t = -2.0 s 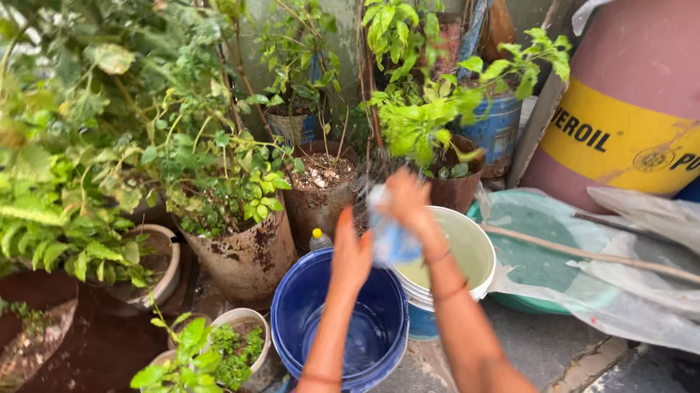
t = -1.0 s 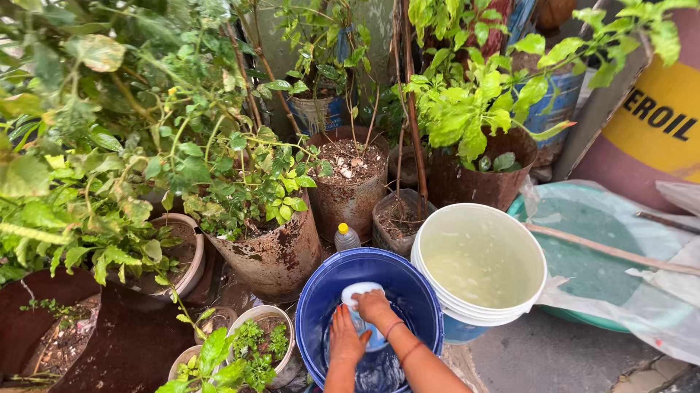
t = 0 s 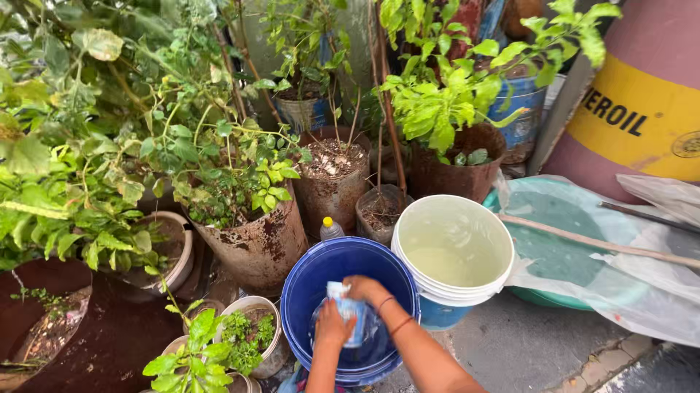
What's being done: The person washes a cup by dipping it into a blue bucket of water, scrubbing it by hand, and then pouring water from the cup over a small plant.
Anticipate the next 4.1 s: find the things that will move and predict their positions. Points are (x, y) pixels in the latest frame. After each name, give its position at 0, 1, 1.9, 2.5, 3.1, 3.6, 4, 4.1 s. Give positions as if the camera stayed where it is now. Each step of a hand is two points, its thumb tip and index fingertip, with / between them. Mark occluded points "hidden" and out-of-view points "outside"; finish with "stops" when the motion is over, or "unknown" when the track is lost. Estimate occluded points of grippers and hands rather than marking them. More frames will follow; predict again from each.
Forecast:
white and blue plastic cup: (347, 313) (347, 287) (357, 332) (352, 329) (336, 287) (330, 307) (356, 343) (356, 344)
left hand: (356, 319)/(331, 297) (346, 297)/(309, 272) (332, 321)/(323, 307) (333, 319)/(325, 303) (314, 307)/(288, 261) (295, 282)/(299, 274) (341, 339)/(333, 333) (340, 340)/(333, 333)
right hand: (337, 296)/(342, 285) (340, 284)/(344, 269) (345, 326)/(340, 314) (337, 315)/(336, 309) (335, 301)/(357, 281) (304, 295)/(308, 281) (344, 343)/(333, 334) (343, 343)/(333, 335)

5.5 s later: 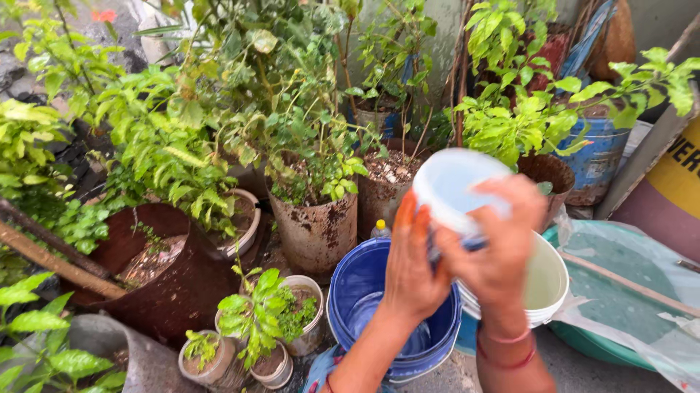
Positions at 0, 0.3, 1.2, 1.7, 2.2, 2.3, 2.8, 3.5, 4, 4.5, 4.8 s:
white and blue plastic cup: (459, 205) (405, 140) (393, 335) (387, 279) (421, 211) (358, 193) (381, 312) (377, 303) (349, 259) (247, 265) (327, 267)
left hand: (450, 243)/(418, 202) (390, 148)/(374, 130) (383, 315)/(374, 307) (377, 288)/(366, 274) (363, 206)/(349, 168) (322, 168)/(315, 143) (370, 298)/(367, 294) (369, 301)/(357, 289) (323, 241)/(314, 221) (209, 245)/(201, 232) (298, 261)/(293, 251)
right hand: (442, 224)/(471, 213) (389, 133)/(400, 116) (380, 314)/(379, 306) (383, 285)/(382, 278) (416, 205)/(439, 183) (345, 178)/(361, 161) (367, 302)/(366, 297) (368, 300)/(365, 288) (341, 250)/(352, 237) (207, 256)/(213, 236) (314, 257)/(324, 248)

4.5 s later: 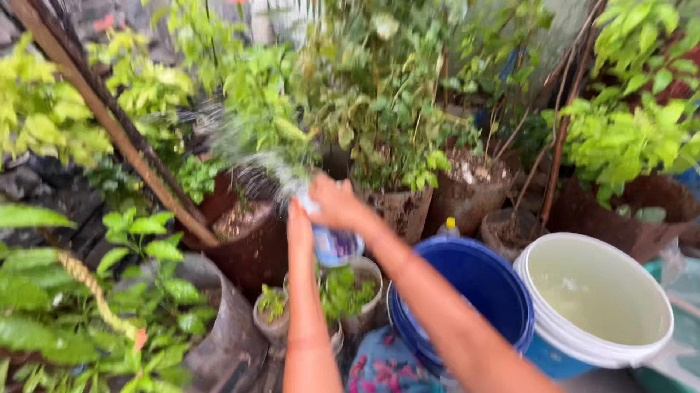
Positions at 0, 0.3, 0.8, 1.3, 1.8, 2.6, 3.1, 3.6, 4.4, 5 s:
white and blue plastic cup: (334, 231) (405, 250) (445, 326) (445, 307) (445, 251) (372, 280) (453, 322) (447, 324) (395, 277) (350, 283)
left hand: (302, 205)/(295, 192) (376, 238)/(370, 227) (435, 308)/(427, 295) (438, 297)/(430, 279) (430, 239)/(416, 216) (346, 251)/(353, 247) (439, 303)/(433, 293) (440, 309)/(430, 288) (362, 244)/(377, 241) (302, 248)/(324, 243)
right hand: (304, 215)/(311, 197) (395, 238)/(406, 231) (427, 300)/(429, 300) (432, 288)/(430, 286) (447, 244)/(462, 231) (359, 259)/(368, 246) (439, 302)/(438, 293) (434, 294)/(434, 295) (399, 254)/(407, 243) (347, 264)/(356, 254)

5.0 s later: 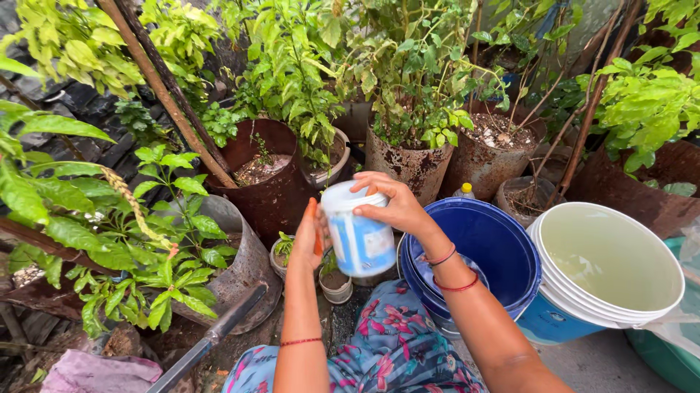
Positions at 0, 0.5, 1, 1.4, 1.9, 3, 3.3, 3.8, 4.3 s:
white and blue plastic cup: (359, 229) (353, 186) (300, 182) (293, 172) (301, 160) (233, 177) (250, 177) (345, 173) (478, 230)
left hand: (314, 203)/(336, 201) (334, 211)/(304, 195) (326, 208)/(308, 159) (297, 196)/(320, 151) (306, 185)/(328, 139) (258, 202)/(259, 152) (266, 198)/(279, 152) (368, 200)/(359, 150) (486, 248)/(456, 199)
right hand: (357, 211)/(366, 204) (339, 204)/(356, 198) (351, 184)/(348, 169) (334, 189)/(331, 188) (347, 185)/(341, 184) (281, 200)/(269, 194) (290, 190)/(283, 183) (387, 198)/(375, 176) (487, 228)/(492, 215)

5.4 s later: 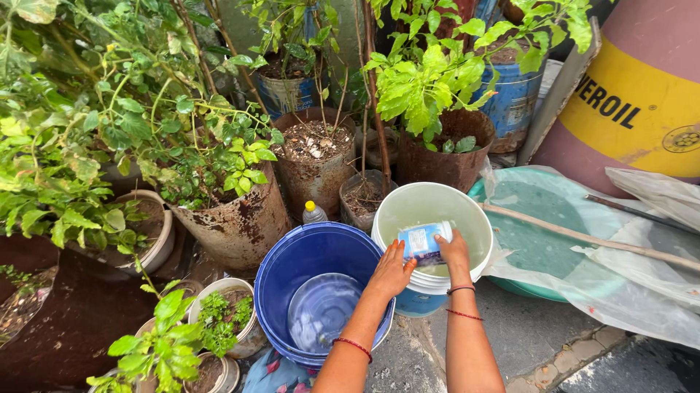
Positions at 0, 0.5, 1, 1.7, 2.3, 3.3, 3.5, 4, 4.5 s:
white and blue plastic cup: (425, 243) (405, 219) (300, 297) (347, 224) (424, 236) (396, 225) (337, 269) (310, 293) (323, 299)
left hand: (414, 260)/(400, 241) (362, 245)/(352, 231) (280, 262)/(282, 265) (317, 240)/(304, 219) (420, 264)/(415, 241) (335, 257)/(326, 244) (301, 270)/(297, 261) (277, 267)/(272, 257) (316, 309)/(302, 290)
right hand: (435, 233)/(449, 228) (400, 237)/(396, 227) (315, 274)/(316, 273) (380, 221)/(379, 216) (436, 227)/(449, 232) (393, 244)/(388, 228) (351, 261)/(351, 245) (330, 266)/(315, 268) (319, 268)/(313, 278)

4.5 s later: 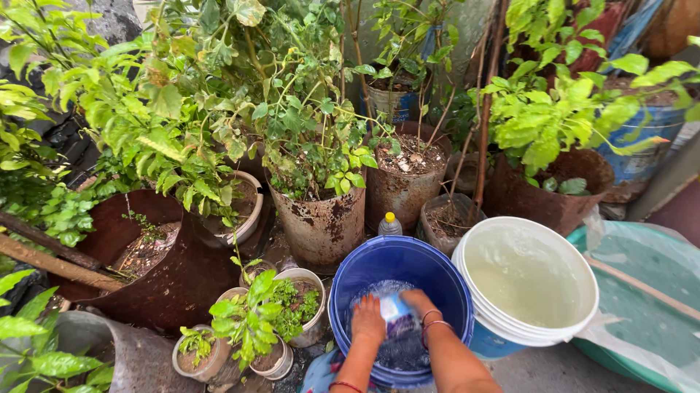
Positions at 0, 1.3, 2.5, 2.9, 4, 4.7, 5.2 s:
white and blue plastic cup: (395, 311) (334, 262) (369, 306) (443, 303) (395, 328) (407, 309) (359, 240)
left hand: (387, 319)/(375, 296) (359, 290)/(325, 238) (405, 329)/(363, 276) (460, 355)/(378, 293) (389, 318)/(377, 292) (373, 292)/(361, 269) (329, 211)/(325, 192)
right hand: (398, 279)/(389, 287) (387, 237)/(379, 221) (387, 275)/(387, 285) (405, 331)/(465, 348) (377, 312)/(381, 305) (395, 279)/(409, 268) (341, 236)/(347, 215)

